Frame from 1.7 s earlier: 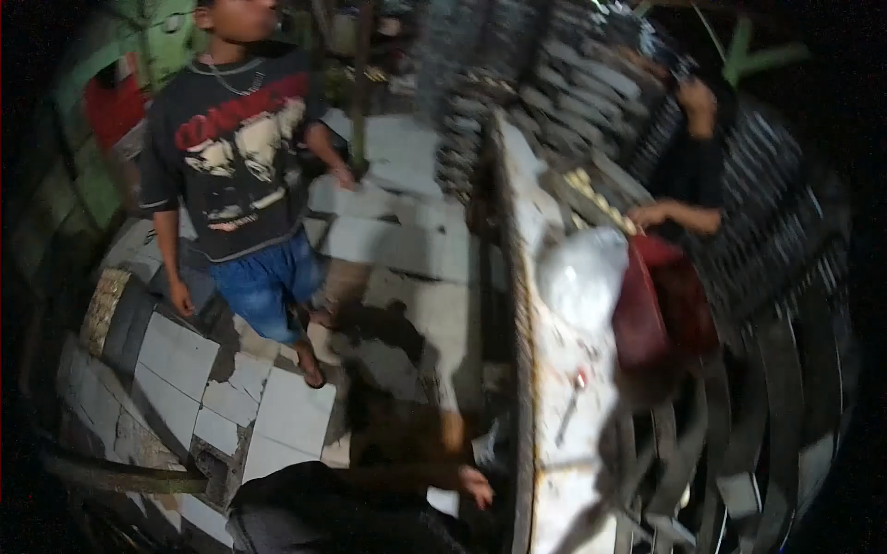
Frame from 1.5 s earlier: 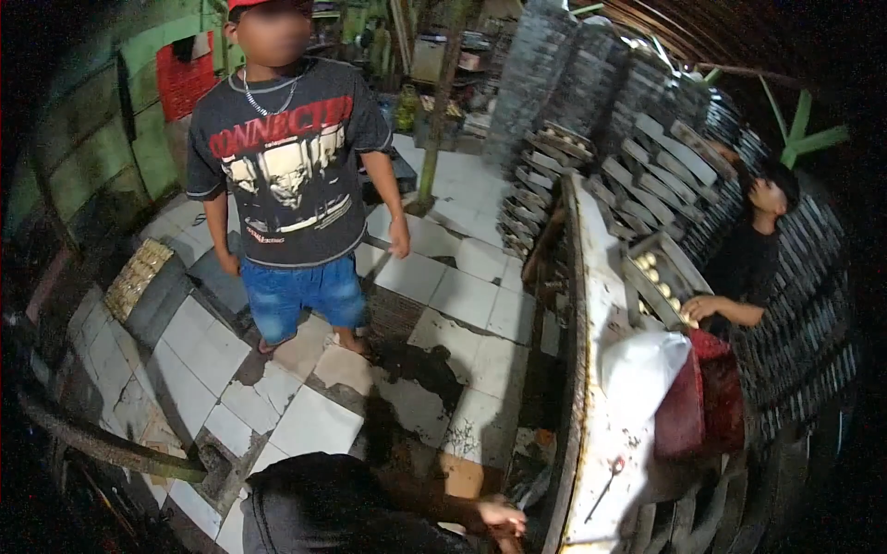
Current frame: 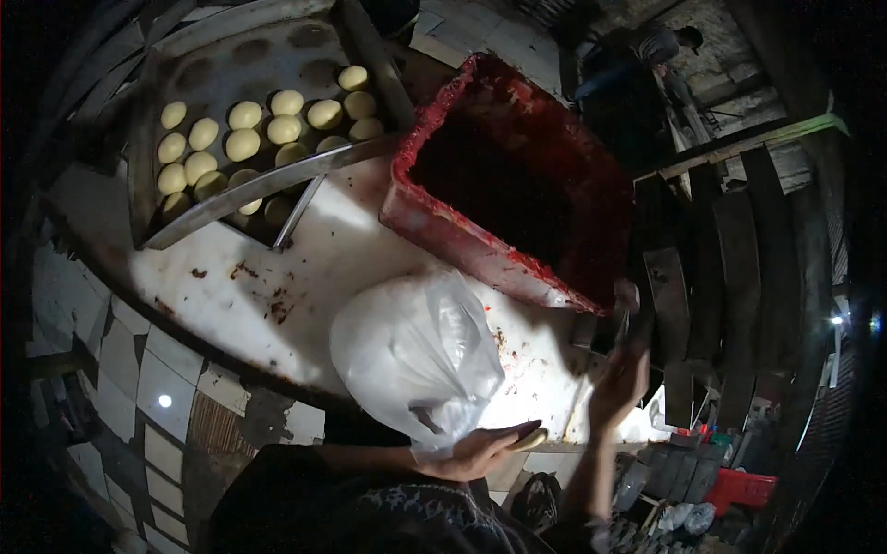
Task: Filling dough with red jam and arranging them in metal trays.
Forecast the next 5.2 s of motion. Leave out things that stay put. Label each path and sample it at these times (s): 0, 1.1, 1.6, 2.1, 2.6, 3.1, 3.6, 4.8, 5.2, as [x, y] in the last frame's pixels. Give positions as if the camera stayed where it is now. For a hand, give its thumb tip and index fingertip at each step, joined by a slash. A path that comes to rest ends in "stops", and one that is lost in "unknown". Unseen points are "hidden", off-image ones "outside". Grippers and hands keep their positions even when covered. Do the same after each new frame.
metal spoon: [622, 321] [575, 352] [538, 407] [532, 395] [538, 403] stops
pale yellow dough ball: [528, 439] [535, 386] [515, 440] [491, 488] [590, 501] [625, 462] [643, 445] hidden hidden
left hand: [503, 462]/[515, 436] [521, 388]/[534, 368] [499, 460]/[510, 421] [489, 493]/[504, 472] [585, 496]/[596, 482] [626, 456]/[628, 452] [646, 444]/[646, 436] [627, 440]/[631, 420] [640, 449]/[643, 433]
right hand: [611, 357]/[617, 344] [587, 389]/[583, 384] [559, 427]/[551, 424] [544, 433]/[539, 425] [590, 513]/[596, 507] [622, 475]/[630, 469] [652, 449]/[653, 442] [619, 420]/[618, 417] [623, 416]/[626, 411]

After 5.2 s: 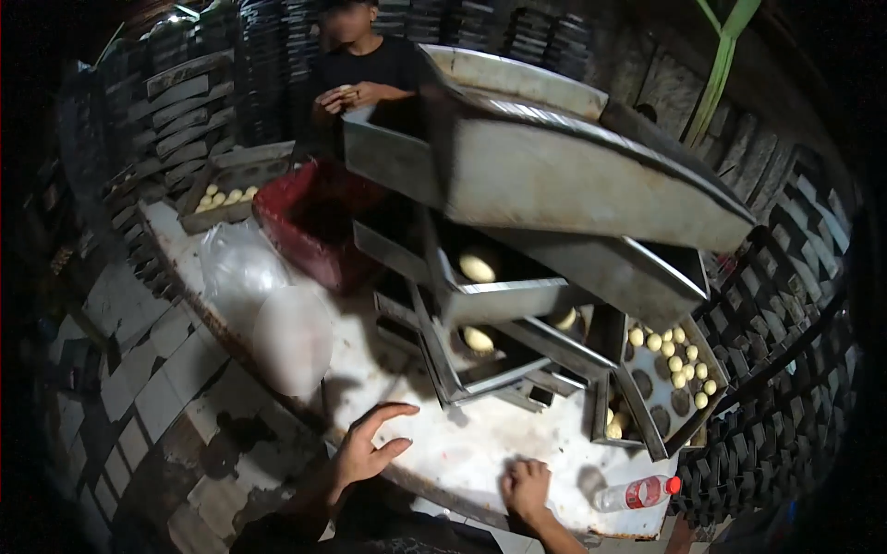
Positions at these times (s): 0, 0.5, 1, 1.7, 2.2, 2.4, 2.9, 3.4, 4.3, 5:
metal spoon: [326, 369] [326, 369] [326, 369] [326, 369] hidden hidden hidden [346, 375] [357, 241] [325, 339]
pale yellow dough ball: hidden hidden hidden hidden outside outside [263, 495] [276, 370] [274, 359] [251, 307]
left hand: [412, 441]/[412, 411] [374, 419]/[387, 405] [369, 425]/[379, 416] [487, 513]/[487, 501] outside outside/[272, 549] [260, 501]/[261, 491] [274, 382]/[282, 369] [268, 358]/[285, 361] [233, 303]/[260, 303]
right hand: [506, 476]/[509, 469] [561, 94]/[563, 81] [750, 244]/[743, 242] [667, 364]/[672, 344] outside outside/[267, 549] [332, 413]/[340, 408] [349, 399]/[356, 391] [364, 236]/[370, 239] [350, 357]/[344, 349]

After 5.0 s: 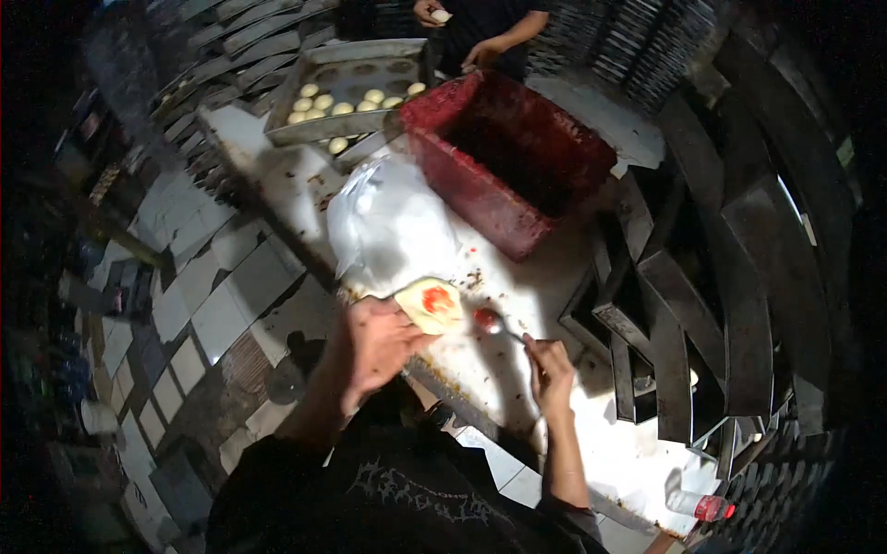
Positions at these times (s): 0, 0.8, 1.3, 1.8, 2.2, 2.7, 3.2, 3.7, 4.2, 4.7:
metal spoon: [504, 328] [526, 373] stops
pale yellow dough ball: [431, 305] [438, 496] outside outside [590, 526] [635, 526] [635, 508] [606, 539] outside hidden
left hand: [403, 302]/[439, 294] [431, 486]/[453, 480] outside outside/[587, 551] [602, 511]/[603, 524] [640, 527]/[654, 506] [632, 502]/[641, 494] [607, 525]/[616, 528] outside outside
right hand: [533, 354]/[529, 346] [439, 516]/[442, 503] outside outside [597, 533]/[611, 522] [631, 533]/[640, 526] [623, 524]/[646, 511] [610, 550]/[624, 546] outside outside

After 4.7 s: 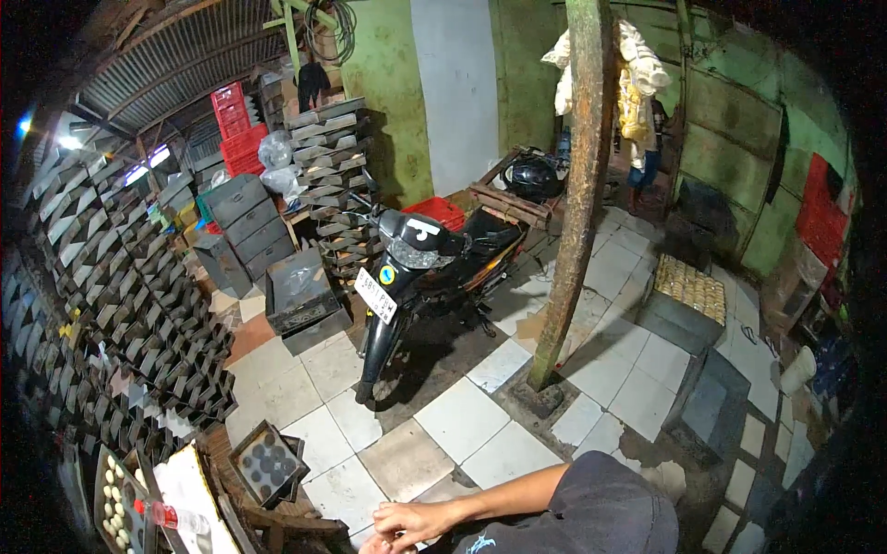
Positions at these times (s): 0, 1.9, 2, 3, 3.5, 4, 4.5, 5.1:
pale yellow dough ball: [119, 473] [119, 473] [119, 473] [119, 473] [119, 473] [131, 470] outside outside
left hand: [390, 549]/[394, 529] outside outside unknown
right hand: [393, 551]/[393, 536] outside outside unknown

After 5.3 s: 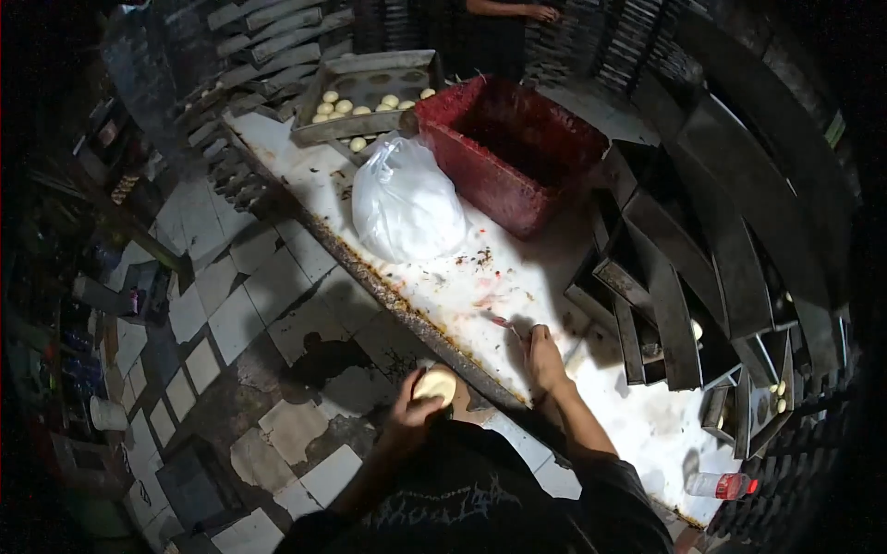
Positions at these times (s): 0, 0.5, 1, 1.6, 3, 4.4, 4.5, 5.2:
metal spoon: [509, 325] [521, 291] [544, 298] [516, 316] stops
pale yellow dough ball: [434, 386] [458, 262] [461, 252] [474, 367] [602, 521] [624, 493] [635, 508] [647, 428]
left hand: [442, 406]/[439, 386] [436, 265]/[462, 258] [435, 248]/[465, 242] [467, 363]/[487, 357] [592, 517]/[607, 502] [637, 489]/[647, 458] [654, 497]/[662, 481] [647, 443]/[656, 411]
right hand: [520, 344]/[527, 334] [528, 310]/[530, 306] [552, 308]/[550, 305] [483, 342]/[477, 348] [616, 522]/[625, 513] [637, 502]/[649, 493] [650, 510]/[658, 500] [664, 437]/[662, 428]

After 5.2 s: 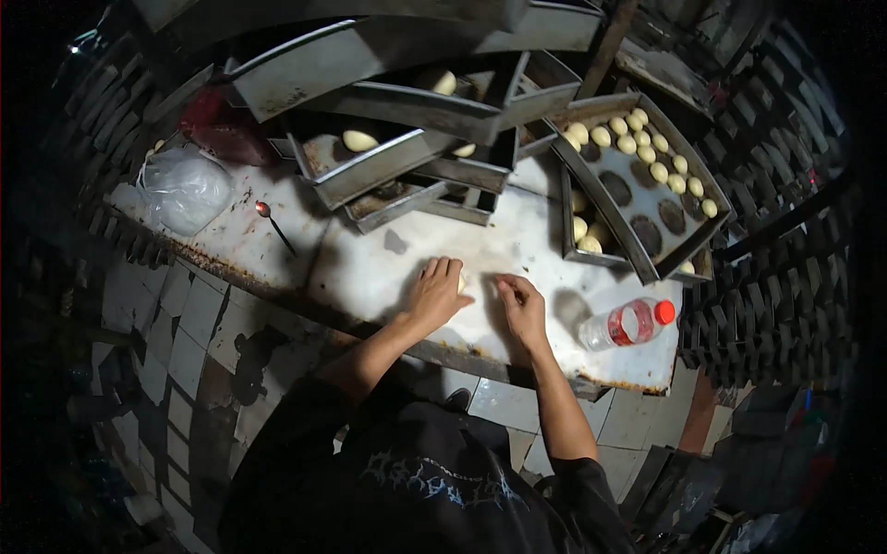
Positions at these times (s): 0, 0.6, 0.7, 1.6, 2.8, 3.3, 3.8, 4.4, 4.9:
metal spoon: [276, 229] [276, 229] [276, 229] [276, 229] [276, 229] [284, 220] [244, 106] [240, 116] [253, 204]
pale yellow dough ball: [459, 283] [452, 342] [450, 355] hidden hidden hidden hidden hidden hidden
pale yellow dough ball: hidden hidden hidden hidden [299, 373] [262, 326] [216, 209] [219, 195] [204, 202]
left hand: [474, 302]/[460, 259] [180, 180]/[183, 139] [215, 136]/[239, 95] [262, 189]/[262, 164] [296, 382]/[300, 361] [260, 325]/[258, 311] [211, 216]/[222, 204] [210, 195]/[224, 190] [186, 214]/[197, 195]
right hand: [500, 288]/[497, 279] [460, 327]/[471, 321] [449, 341]/[461, 334] [720, 136]/[722, 143] [289, 388]/[284, 375] [296, 234]/[300, 225] [256, 101]/[261, 100] [250, 119]/[257, 122] [275, 217]/[273, 211]

